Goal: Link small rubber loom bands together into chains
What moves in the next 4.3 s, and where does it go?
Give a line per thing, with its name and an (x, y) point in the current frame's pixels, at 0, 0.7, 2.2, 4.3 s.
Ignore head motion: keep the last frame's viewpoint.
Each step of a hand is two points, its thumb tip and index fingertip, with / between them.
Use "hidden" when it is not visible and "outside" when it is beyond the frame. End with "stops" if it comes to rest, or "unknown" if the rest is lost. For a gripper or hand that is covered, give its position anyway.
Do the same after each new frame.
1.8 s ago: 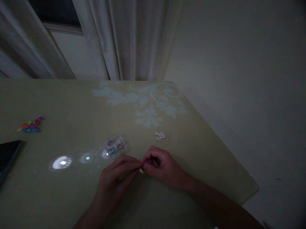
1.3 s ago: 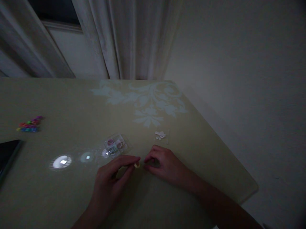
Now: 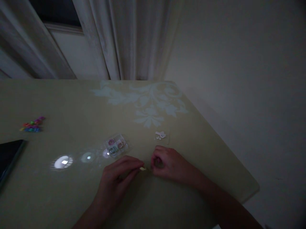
clear plastic compartment box: (117, 146) (117, 146) (139, 165) (139, 164)
clear lid with white sticker: (162, 137) (162, 137) (141, 161) (140, 160)
bunch of yellow loom bands: (143, 169) (140, 159) hidden hidden
left hand: (137, 167)/(144, 166) (134, 157)/(138, 159) (132, 171)/(141, 154) unknown
right hand: (155, 168)/(153, 167) (145, 159)/(145, 159) (143, 176)/(137, 159) (138, 176)/(135, 158)

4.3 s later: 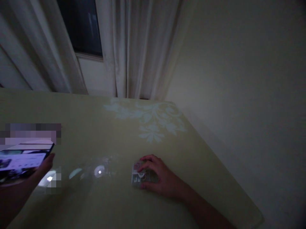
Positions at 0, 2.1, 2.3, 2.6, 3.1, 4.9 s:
black smartphone: hidden hidden hidden hidden (24, 161) outside
clear plastic compartment box: (143, 177) (148, 165) (160, 145) (172, 138) (173, 136) (181, 137)
clear lid with white sticker: (142, 174) (148, 162) (160, 143) (172, 137) (172, 135) (182, 137)
right hand: (140, 191)/(138, 172) (146, 171)/(143, 161) (163, 147)/(158, 142) (172, 141)/(170, 134) (168, 139)/(169, 131) (132, 172)/(126, 167)

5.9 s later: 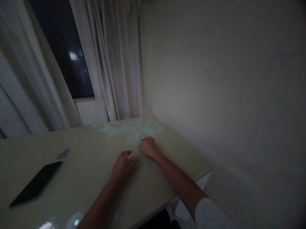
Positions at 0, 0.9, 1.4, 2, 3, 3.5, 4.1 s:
clear plastic compartment box: (143, 139) (127, 162) (121, 159) hidden (128, 156) (119, 153) (113, 158)
clear lid with white sticker: (143, 138) (128, 160) (142, 147) stops
left hand: (135, 159)/(131, 154) (129, 166)/(127, 154) (126, 158)/(125, 147) (122, 160)/(131, 149) (125, 160)/(129, 150) (124, 156)/(125, 148) (113, 155)/(110, 151)
right hand: (138, 146)/(139, 142) (128, 171)/(126, 154) (140, 152)/(142, 143) (128, 161)/(128, 155) (130, 162)/(128, 154) (130, 160)/(127, 155) (120, 170)/(120, 168)

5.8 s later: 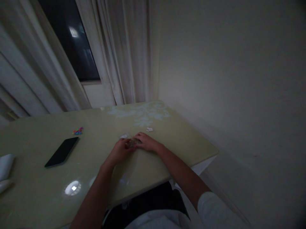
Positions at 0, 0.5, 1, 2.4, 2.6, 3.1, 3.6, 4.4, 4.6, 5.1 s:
pile of assorted loom bands: (133, 143) (135, 142) (133, 143) (134, 149) (134, 151) (131, 145) (133, 150) (131, 143) (131, 148) (129, 145)
left hand: (134, 145)/(133, 142) (132, 142)/(131, 139) (135, 143)/(134, 142) (123, 158)/(128, 147) (131, 153)/(135, 145) (122, 147)/(128, 142) (131, 154)/(134, 146) (122, 148)/(129, 139) (124, 160)/(127, 146) (128, 145)/(132, 146)
right hand: (134, 147)/(132, 141) (136, 141)/(132, 138) (134, 145)/(131, 145) (136, 157)/(134, 142) (135, 155)/(134, 150) (135, 143)/(131, 141) (132, 153)/(131, 150) (133, 143)/(131, 141) (132, 154)/(132, 141) (133, 146)/(130, 147)

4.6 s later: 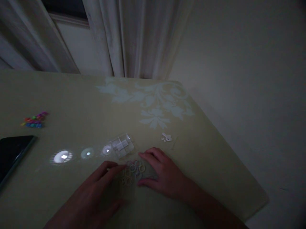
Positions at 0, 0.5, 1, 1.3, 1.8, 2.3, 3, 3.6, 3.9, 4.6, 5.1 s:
pile of assorted loom bands: (134, 172) (131, 171) (137, 174) (143, 175) (114, 184) stops
bunch of light blue loom bands: hidden hidden hidden hidden hidden hidden (125, 174) (133, 180) (137, 184) (128, 176) (125, 182)
left hand: (121, 192)/(128, 168) (130, 173)/(136, 171) (123, 174)/(131, 170) (131, 179)/(141, 166) (124, 174)/(132, 168) (121, 171)/(127, 164) (124, 172)/(129, 168) (128, 179)/(136, 177) (126, 184)/(137, 180) (123, 179)/(128, 175) (123, 181)/(127, 178)
right hand: (136, 187)/(137, 156) (137, 170)/(133, 168) (146, 162)/(141, 159) (151, 154)/(146, 152) (150, 155)/(146, 156) (149, 157)/(144, 157) (148, 156)/(143, 155) (141, 167)/(142, 169) (134, 178)/(135, 178) (144, 170)/(144, 170) (154, 173)/(152, 172)

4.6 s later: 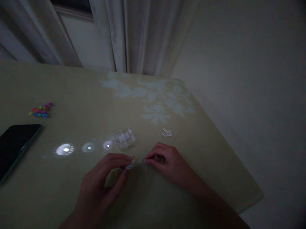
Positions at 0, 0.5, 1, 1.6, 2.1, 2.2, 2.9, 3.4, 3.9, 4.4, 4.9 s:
bunch of light blue loom bands: (130, 166) (127, 170) (137, 178) (103, 151) (110, 155) (111, 156) (119, 161) (113, 154) (110, 153) (116, 158) (122, 162)
left hand: (125, 169)/(130, 165) (125, 169)/(129, 166) (131, 176)/(139, 175) (106, 149)/(102, 146) (110, 154)/(111, 151) (111, 156)/(113, 154) (119, 159)/(122, 156) (116, 153)/(116, 151) (111, 153)/(114, 149) (114, 156)/(119, 154) (121, 161)/(127, 158)
right hand: (145, 162)/(145, 162) (154, 165)/(152, 165) (135, 176)/(138, 174) (121, 172)/(122, 169) (125, 170)/(122, 169) (129, 167)/(126, 166) (129, 162)/(128, 160) (132, 155)/(131, 153) (124, 161)/(123, 159) (130, 155)/(127, 156) (127, 162)/(127, 161)

